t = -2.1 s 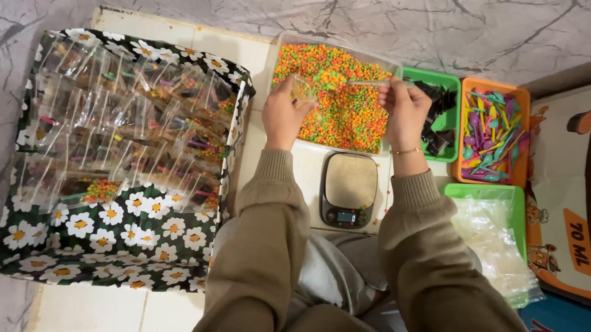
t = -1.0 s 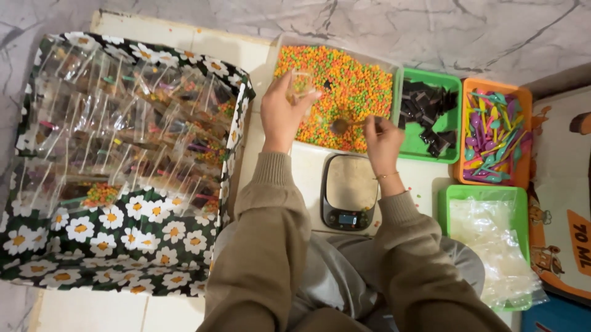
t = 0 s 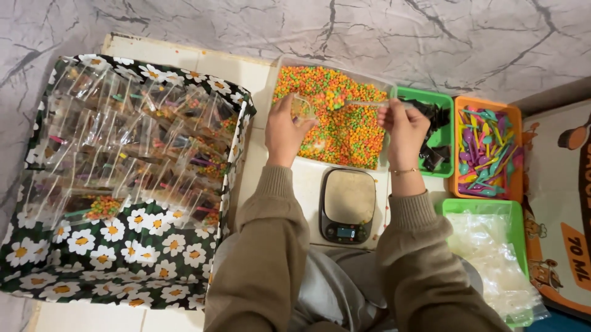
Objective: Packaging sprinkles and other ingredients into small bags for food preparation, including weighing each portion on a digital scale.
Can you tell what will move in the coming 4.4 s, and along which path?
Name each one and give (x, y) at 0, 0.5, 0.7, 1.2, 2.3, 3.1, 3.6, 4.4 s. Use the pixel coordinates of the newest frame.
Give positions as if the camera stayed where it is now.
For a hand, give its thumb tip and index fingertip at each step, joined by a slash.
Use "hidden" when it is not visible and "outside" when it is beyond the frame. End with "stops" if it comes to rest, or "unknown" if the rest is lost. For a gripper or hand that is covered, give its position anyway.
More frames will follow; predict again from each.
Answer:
metal spoon: (362, 103) (337, 106) (325, 114) (324, 116) (328, 140) (338, 131) (346, 96) (354, 126)
small clear zip bag: (301, 111) (308, 113) (308, 115) (314, 114) (294, 105) (293, 106) (302, 108) (303, 113)
left hand: (318, 122)/(293, 96) (325, 124)/(301, 97) (327, 124)/(304, 97) (327, 121)/(310, 94) (313, 111)/(291, 94) (305, 114)/(286, 95) (314, 122)/(294, 100) (322, 114)/(295, 100)
right hand: (395, 101)/(390, 109) (352, 102)/(349, 106) (336, 114)/(332, 116) (336, 116)/(332, 117) (351, 138)/(350, 147) (363, 133)/(356, 134) (384, 91)/(375, 98) (381, 124)/(372, 130)

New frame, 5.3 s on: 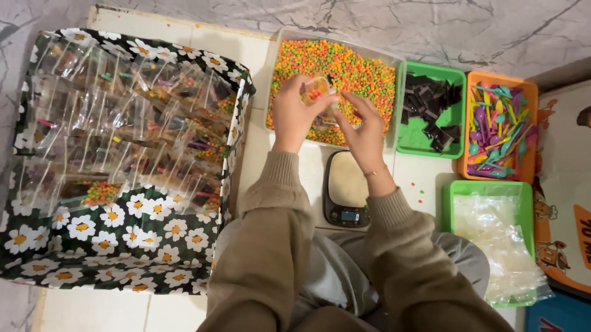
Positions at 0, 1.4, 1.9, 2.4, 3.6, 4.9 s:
metal spoon: (332, 123) (332, 123) (332, 123) (333, 128) (340, 87) (354, 113)
small clear zip bag: (319, 94) (343, 84) (323, 88) (311, 88) (327, 95) (301, 87)
left hand: (341, 100)/(313, 88) (343, 114)/(321, 62) (326, 102)/(318, 60) (311, 98)/(307, 76) (326, 108)/(327, 79) (322, 93)/(292, 83)
right hand: (334, 111)/(340, 92) (355, 99)/(360, 94) (353, 106)/(352, 100) (350, 134)/(356, 129) (359, 91)/(359, 100) (377, 120)/(372, 123)

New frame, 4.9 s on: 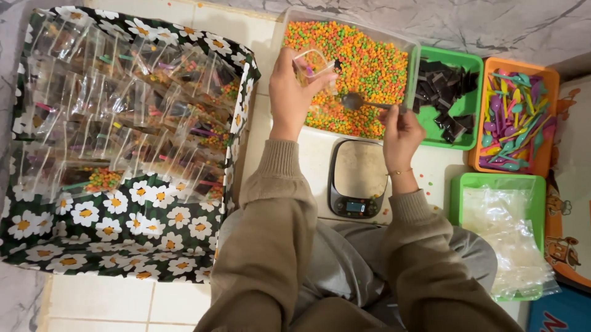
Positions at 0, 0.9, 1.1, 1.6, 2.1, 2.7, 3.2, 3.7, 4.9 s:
metal spoon: (371, 104) (358, 115) (347, 115) (381, 82) (371, 57) (355, 104) (351, 105) (375, 61) (359, 119)
small clear zip bag: (313, 70) (310, 70) (308, 71) (310, 71) (315, 74) (313, 72) (306, 71) (313, 72) (353, 100)
left hand: (335, 77)/(302, 65) (334, 74)/(300, 59) (330, 74)/(298, 58) (320, 79)/(296, 66) (325, 84)/(305, 68) (322, 80)/(303, 67) (316, 79)/(293, 65) (321, 86)/(301, 68) (373, 115)/(359, 95)
right hand: (393, 108)/(387, 111) (383, 117)/(377, 115) (370, 114)/(363, 113) (426, 87)/(417, 85) (415, 59)/(409, 52) (381, 104)/(376, 101) (387, 107)/(379, 105) (428, 63)/(416, 60) (368, 116)/(372, 96)

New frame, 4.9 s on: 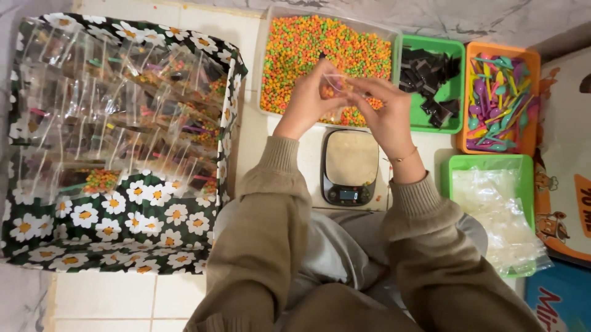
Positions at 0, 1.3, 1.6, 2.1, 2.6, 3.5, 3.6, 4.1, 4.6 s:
small clear zip bag: (334, 87) (361, 177) (361, 177) (361, 177) (368, 169) (376, 167) (388, 168) (406, 165) (413, 164)
dark chocolate piece: hidden hidden hidden hidden hidden (466, 118) (459, 115) (446, 112) (467, 115)
left hand: (355, 100)/(339, 81) (300, 153)/(283, 133) (303, 154)/(288, 134) (316, 163)/(304, 148) (367, 192)/(367, 151) (378, 185)/(379, 150) (395, 185)/(393, 149) (417, 182)/(411, 151) (426, 182)/(416, 148)
right hand: (348, 100)/(349, 80) (458, 218)/(475, 213) (494, 261)/(496, 254) (490, 254)/(491, 248) (486, 251)/(490, 246) (460, 131)/(461, 123) (447, 126)/(451, 117) (431, 125)/(443, 118) (453, 121)/(460, 116)

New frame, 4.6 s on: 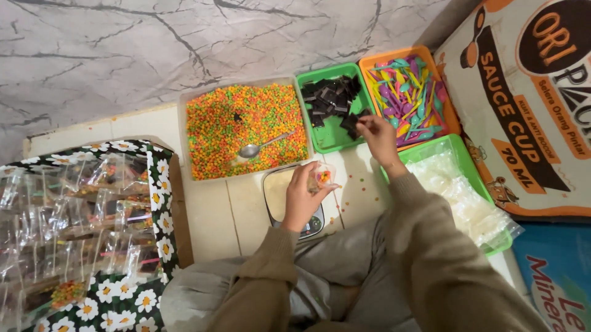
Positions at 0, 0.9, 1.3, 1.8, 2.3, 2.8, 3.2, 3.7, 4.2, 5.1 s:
small clear zip bag: (321, 177) (332, 200) (333, 211) (340, 208) (343, 216) (350, 209) (356, 211) (359, 209) (398, 214) (464, 243)
dark chocolate piece: (363, 118) (337, 201) (338, 211) (344, 210) (346, 216) (354, 212) (360, 215) (362, 214) (399, 217) hidden
left hand: (340, 188)/(317, 163) (351, 213)/(335, 180) (334, 192)/(336, 191) (334, 193)/(336, 194) (340, 196)/(342, 199) (340, 191)/(343, 193) (347, 199)/(348, 200) (348, 197)/(350, 198) (381, 195)/(382, 195) (467, 243)/(459, 230)
right hand: (355, 127)/(358, 121) (339, 196)/(337, 194) (341, 208)/(339, 208) (348, 210)/(346, 205) (357, 209)/(344, 223) (362, 216)/(367, 203) (350, 219)/(357, 208) (352, 221)/(360, 209) (406, 218)/(428, 199) (458, 242)/(478, 233)

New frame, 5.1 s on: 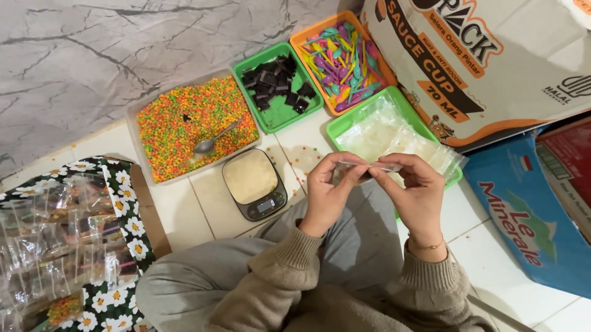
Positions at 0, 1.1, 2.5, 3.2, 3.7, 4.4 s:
small clear zip bag: (366, 170) (353, 171) outside (68, 316) stops
left hand: (368, 168)/(363, 161) (352, 175)/(346, 158) outside (101, 326)/outside (189, 181)/(176, 181) (228, 164)/(224, 160)
right hand: (365, 172)/(378, 158) (356, 173)/(370, 153) (272, 208)/(261, 183) (291, 208)/(284, 182) (394, 138)/(392, 130) (372, 148)/(377, 143)

